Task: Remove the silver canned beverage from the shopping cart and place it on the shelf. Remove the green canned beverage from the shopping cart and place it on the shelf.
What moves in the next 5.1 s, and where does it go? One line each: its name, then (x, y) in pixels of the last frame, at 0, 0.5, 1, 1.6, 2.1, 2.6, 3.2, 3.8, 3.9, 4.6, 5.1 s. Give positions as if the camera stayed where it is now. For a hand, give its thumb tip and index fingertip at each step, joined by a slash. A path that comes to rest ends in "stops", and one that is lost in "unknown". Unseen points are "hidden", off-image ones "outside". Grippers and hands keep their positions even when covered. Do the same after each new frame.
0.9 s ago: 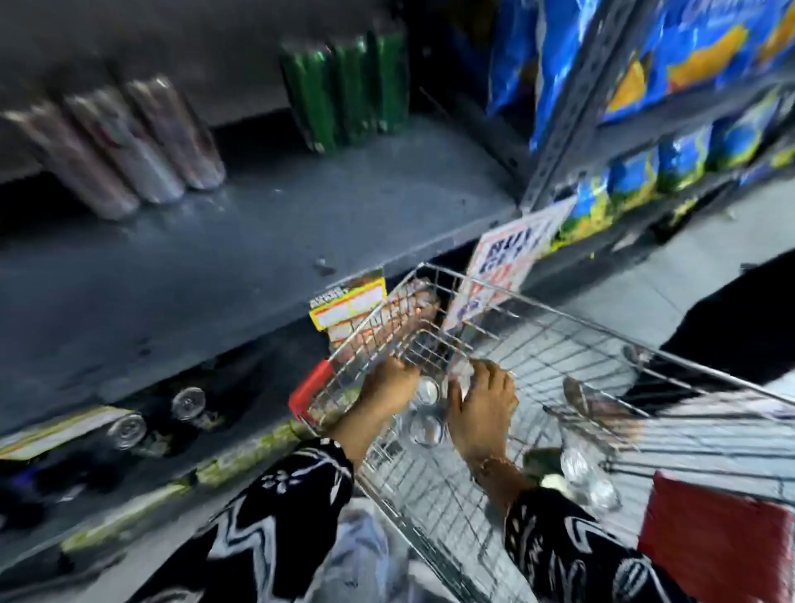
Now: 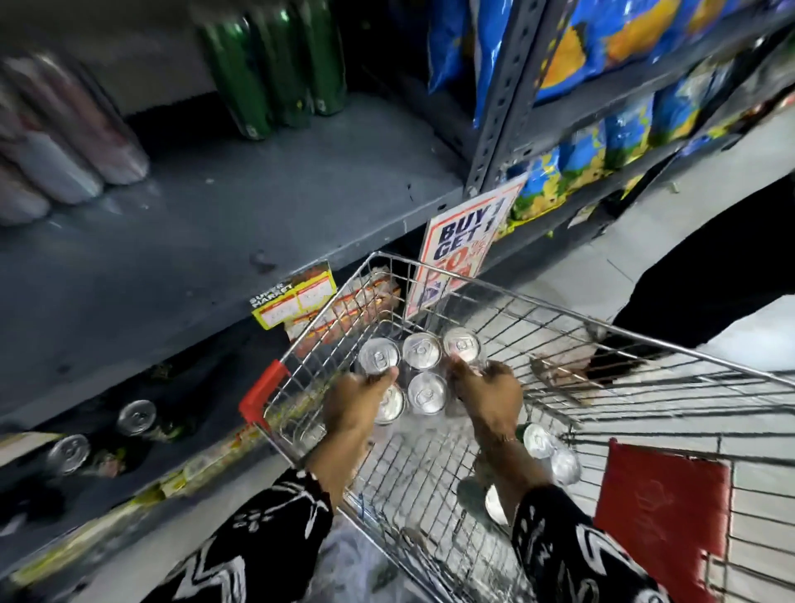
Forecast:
six-pack of silver cans: (420, 380) (273, 234) (107, 237) (63, 231) hidden hidden (37, 238) stops
six-pack of green cans: (537, 463) hidden hidden hidden hidden (514, 478) (526, 318) (250, 122) (244, 126) (240, 118) (301, 105)
left hand: (394, 361)/(382, 392) (84, 166)/(94, 243) outside (55, 218)/outside unknown
right hand: (454, 348)/(467, 368) (299, 161)/(303, 149) (63, 166)/(91, 154) (181, 330)/(183, 285) unknown

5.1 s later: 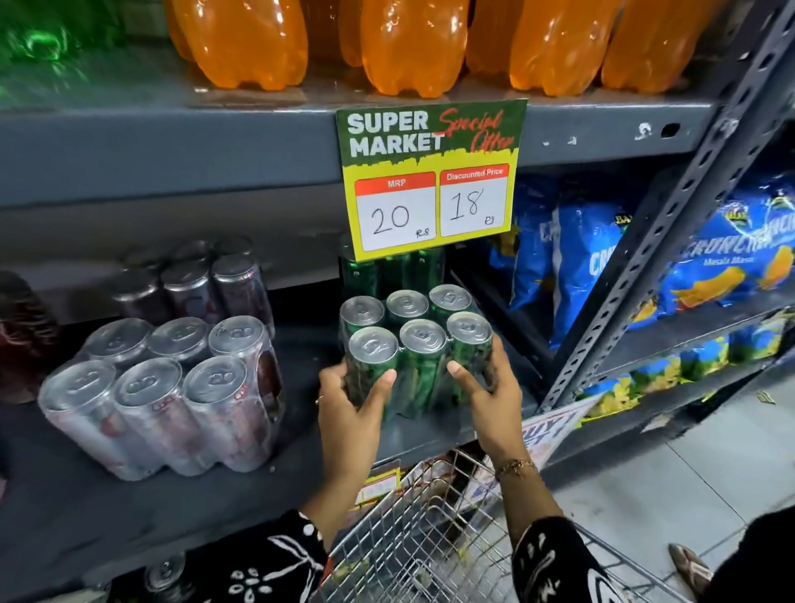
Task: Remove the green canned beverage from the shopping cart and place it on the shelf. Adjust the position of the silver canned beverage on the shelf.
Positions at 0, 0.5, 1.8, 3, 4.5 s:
six-pack of silver cans: (168, 394) (168, 394) (203, 380) (233, 399) (215, 406)
six-pack of green cans: (415, 348) (444, 352) (434, 370) stops
left hand: (390, 375)/(362, 367) (424, 380)/(393, 379) (47, 428)/(9, 420) (142, 458)/(107, 443) (122, 468)/(91, 455)
right hand: (449, 367)/(475, 328) (477, 368)/(500, 327) (170, 438)/(250, 369) (233, 437)/(267, 369) (223, 439)/(255, 372)

